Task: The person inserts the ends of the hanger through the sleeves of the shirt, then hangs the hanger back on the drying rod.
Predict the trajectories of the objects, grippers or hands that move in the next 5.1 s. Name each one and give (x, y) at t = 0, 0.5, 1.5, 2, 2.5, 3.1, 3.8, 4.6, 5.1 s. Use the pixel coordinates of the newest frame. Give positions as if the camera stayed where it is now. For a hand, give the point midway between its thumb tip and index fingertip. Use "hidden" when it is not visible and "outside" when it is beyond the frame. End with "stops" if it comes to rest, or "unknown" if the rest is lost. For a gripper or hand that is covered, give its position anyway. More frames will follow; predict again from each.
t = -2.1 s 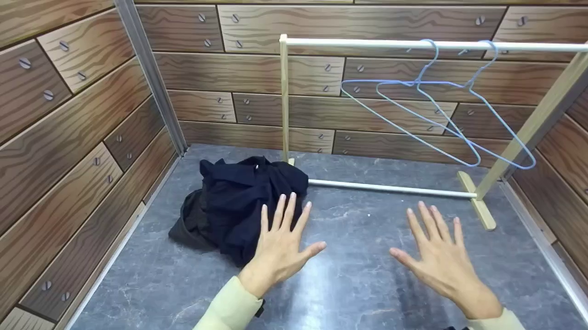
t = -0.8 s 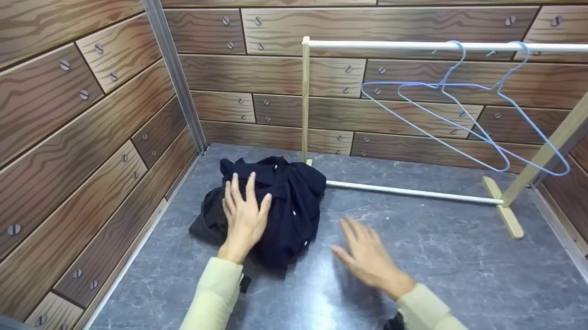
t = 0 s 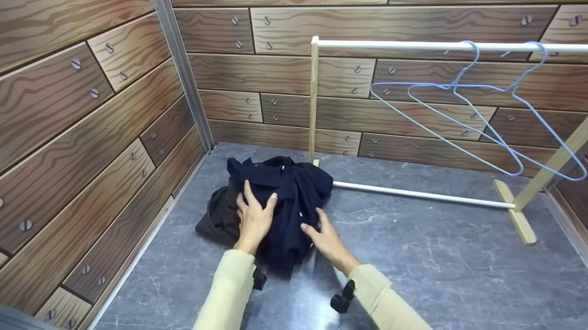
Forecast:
navy blue button-up shirt: (288, 206) (286, 207) (315, 216) (360, 234) (391, 244) (396, 255) (396, 259) (389, 261) (391, 259)
left hand: (270, 191) (270, 205) (313, 225) (345, 237) (376, 236) (365, 231) (366, 214) (361, 216) (378, 213)
right hand: (319, 218) (313, 226) (342, 234) (378, 250) (418, 248) (417, 273) (393, 285) (431, 260) (440, 226)

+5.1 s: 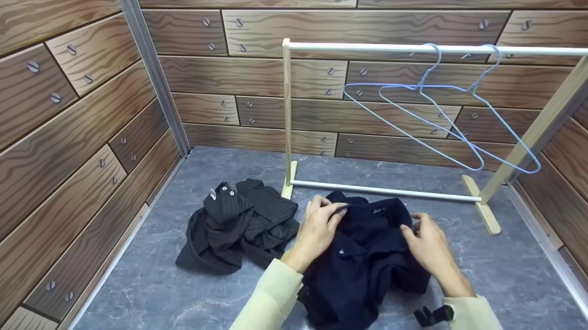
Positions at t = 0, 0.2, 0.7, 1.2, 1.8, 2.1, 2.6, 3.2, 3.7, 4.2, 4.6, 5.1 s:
left hand: (353, 211) (353, 212) (316, 201) (328, 207) (333, 227) (330, 219) (331, 220) (331, 216) (331, 218) (329, 219) (329, 219) (328, 226)
right hand: (413, 221) (412, 224) (422, 217) (417, 218) (413, 219) (415, 220) (413, 221) (448, 165) (459, 136) (455, 140) (461, 134) (473, 132)

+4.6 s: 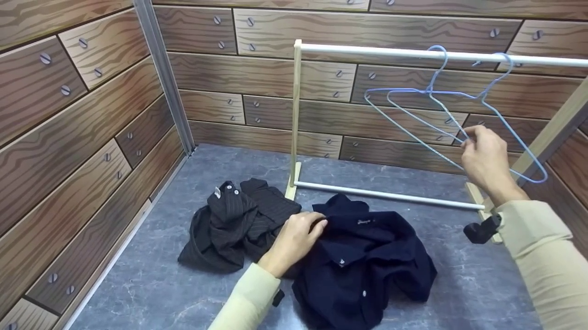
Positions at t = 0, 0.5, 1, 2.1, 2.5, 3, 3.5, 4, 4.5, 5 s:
blue wire hanger: (431, 115) (439, 113) (439, 131) (408, 218) (383, 227) (362, 234) (344, 236) (336, 231) (332, 225) (330, 225)
left hand: (334, 222) (332, 228) (328, 225) (322, 213) (333, 212) (350, 211) (360, 220) (348, 212) (343, 203) (339, 204)
right hand: (470, 141) (482, 140) (490, 162) (480, 213) (452, 223) (428, 228) (411, 229) (443, 209) (433, 219) (411, 248)

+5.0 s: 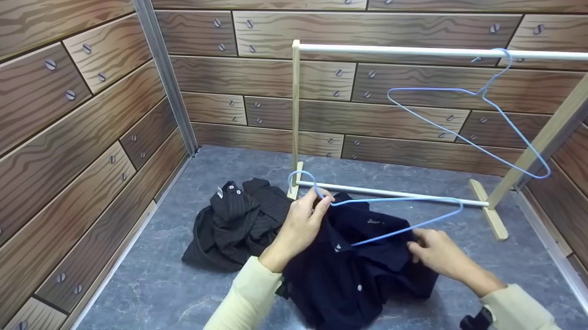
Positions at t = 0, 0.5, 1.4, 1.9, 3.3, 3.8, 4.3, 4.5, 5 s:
navy blue button-up shirt: (355, 258) (356, 258) (358, 259) (359, 265) (360, 257) (361, 252) (360, 241) (358, 236) (360, 220)
blue wire hanger: (331, 224) (332, 227) (327, 236) (345, 235) (379, 220) (390, 214) (378, 200) (374, 192) (376, 162)
left hand: (339, 202) (338, 204) (335, 208) (360, 214) (343, 213) (338, 204) (328, 190) (328, 182) (333, 163)
right hand: (412, 245) (429, 227) (446, 217) (424, 219) (414, 213) (426, 208) (440, 201) (441, 205) (447, 172)

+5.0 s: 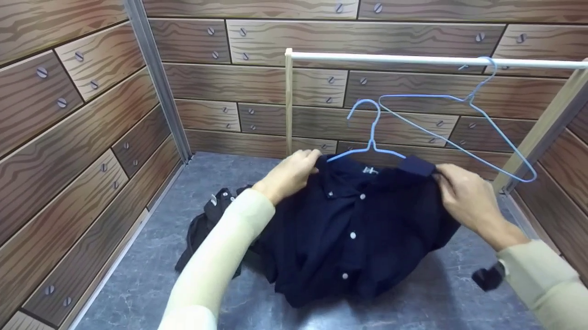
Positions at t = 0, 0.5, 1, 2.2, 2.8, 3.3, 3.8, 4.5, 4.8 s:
navy blue button-up shirt: (354, 225) (357, 195) (372, 162) (362, 173) (369, 178) stops
dark gray pinstriped shirt: (210, 229) (210, 229) (210, 229) (210, 229) (210, 229) (251, 232) (251, 233) (260, 240) (268, 247)
blue wire hanger: (368, 168) (367, 130) (376, 97) (358, 115) stops
left hand: (326, 169) (331, 122) (335, 73) (313, 119) (282, 164) (256, 197) (261, 222) (270, 243) (277, 249)
right hand: (438, 176) (436, 140) (440, 114) (415, 129) (365, 152) (316, 200) (286, 243) (291, 270) (297, 279)

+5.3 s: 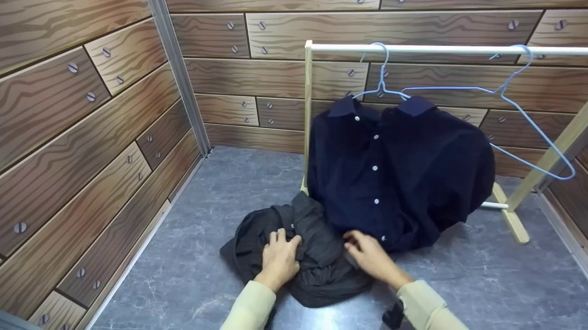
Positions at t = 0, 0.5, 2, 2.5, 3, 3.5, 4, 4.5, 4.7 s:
dark gray pinstriped shirt: (303, 252) (320, 259) (332, 263) (331, 255) (327, 256) (327, 256) (326, 257) (327, 262) (327, 264)
left hand: (305, 254) (320, 262) unknown
right hand: (351, 244) (363, 227) (370, 236) (376, 243) (380, 246) (382, 250) (374, 236) (376, 241) (373, 244)

